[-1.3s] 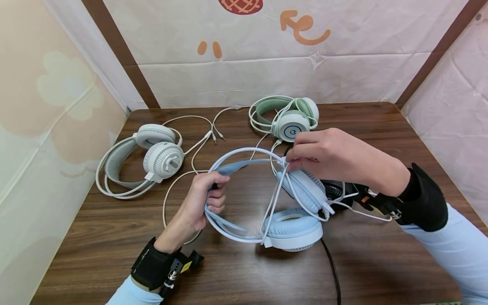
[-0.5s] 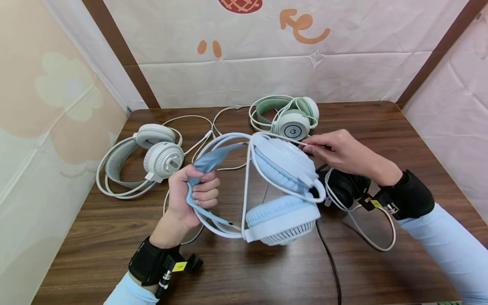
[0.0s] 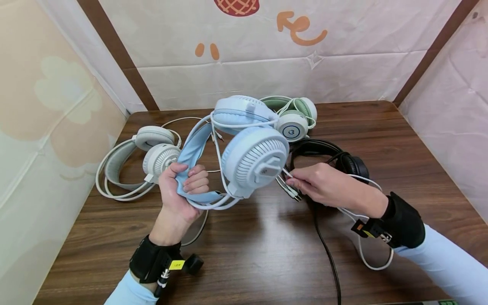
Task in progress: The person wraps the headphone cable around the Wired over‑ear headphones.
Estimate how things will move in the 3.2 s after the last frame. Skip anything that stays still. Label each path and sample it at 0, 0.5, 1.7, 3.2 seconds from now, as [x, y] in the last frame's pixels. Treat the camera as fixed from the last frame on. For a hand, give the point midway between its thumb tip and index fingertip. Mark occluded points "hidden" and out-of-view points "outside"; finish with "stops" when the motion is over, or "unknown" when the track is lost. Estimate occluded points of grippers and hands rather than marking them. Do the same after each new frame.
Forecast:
light blue wired headphones: [236, 152] [234, 147] [252, 183] hidden
left hand: [178, 172] [177, 170] [194, 178] unknown
right hand: [284, 185] [261, 211] [268, 191] unknown

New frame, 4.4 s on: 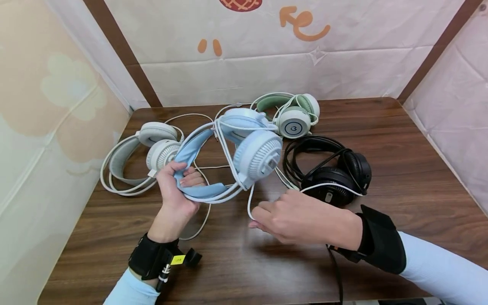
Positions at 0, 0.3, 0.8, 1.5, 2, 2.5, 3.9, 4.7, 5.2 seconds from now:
light blue wired headphones: [233, 154] [244, 169] [249, 187] [257, 197] [218, 145] [231, 154] [270, 175] [374, 139] [366, 130]
left hand: [175, 170] [183, 170] [193, 179] [186, 184] [164, 170] [173, 172] [214, 170] [202, 192] [206, 194]
right hand: [252, 223] [249, 213] [259, 185] [272, 141] [278, 168] [250, 208] [278, 199] [364, 146] [361, 136]

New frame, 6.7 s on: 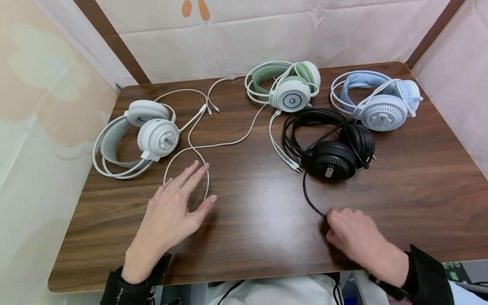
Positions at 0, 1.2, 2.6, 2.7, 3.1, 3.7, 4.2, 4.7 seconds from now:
white wired headphones: [140, 137] [140, 137] hidden hidden [195, 166] [198, 165] [192, 161] [191, 173]
black headphone cable: [320, 213] [337, 234] stops
left hand: [201, 182] [185, 188] unknown
right hand: [326, 231] [354, 179] [311, 195] [311, 195] [295, 203] [271, 187] [257, 168] [232, 166]

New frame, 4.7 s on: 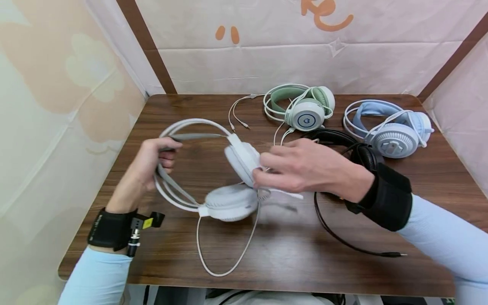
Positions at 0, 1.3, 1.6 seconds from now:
white wired headphones: [215, 172] [211, 127] [217, 121]
left hand: [167, 148] [165, 145] [165, 139]
right hand: [252, 170] [252, 191] [247, 193]

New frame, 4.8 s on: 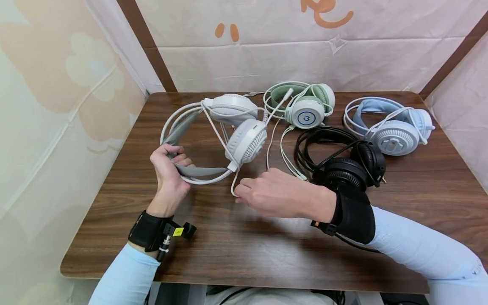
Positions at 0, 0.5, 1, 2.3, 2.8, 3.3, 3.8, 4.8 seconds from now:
white wired headphones: [220, 138] [227, 158] [217, 153] [219, 195] [189, 141] [193, 136] [209, 131] [230, 169]
left hand: [168, 151] [176, 157] [164, 150] [161, 176] [142, 157] [149, 152] [163, 148] [183, 160]
right hand: [234, 199] [241, 185] [265, 185] [257, 143] [237, 178] [227, 204] [231, 219] [259, 171]

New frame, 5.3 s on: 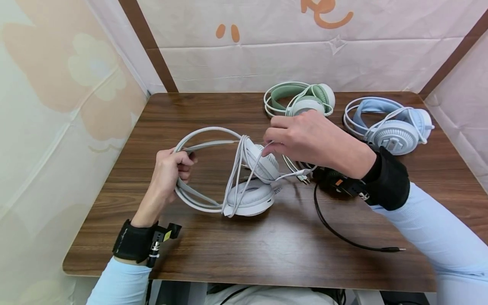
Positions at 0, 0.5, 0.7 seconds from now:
right hand: [258, 150] [270, 143] [263, 137]

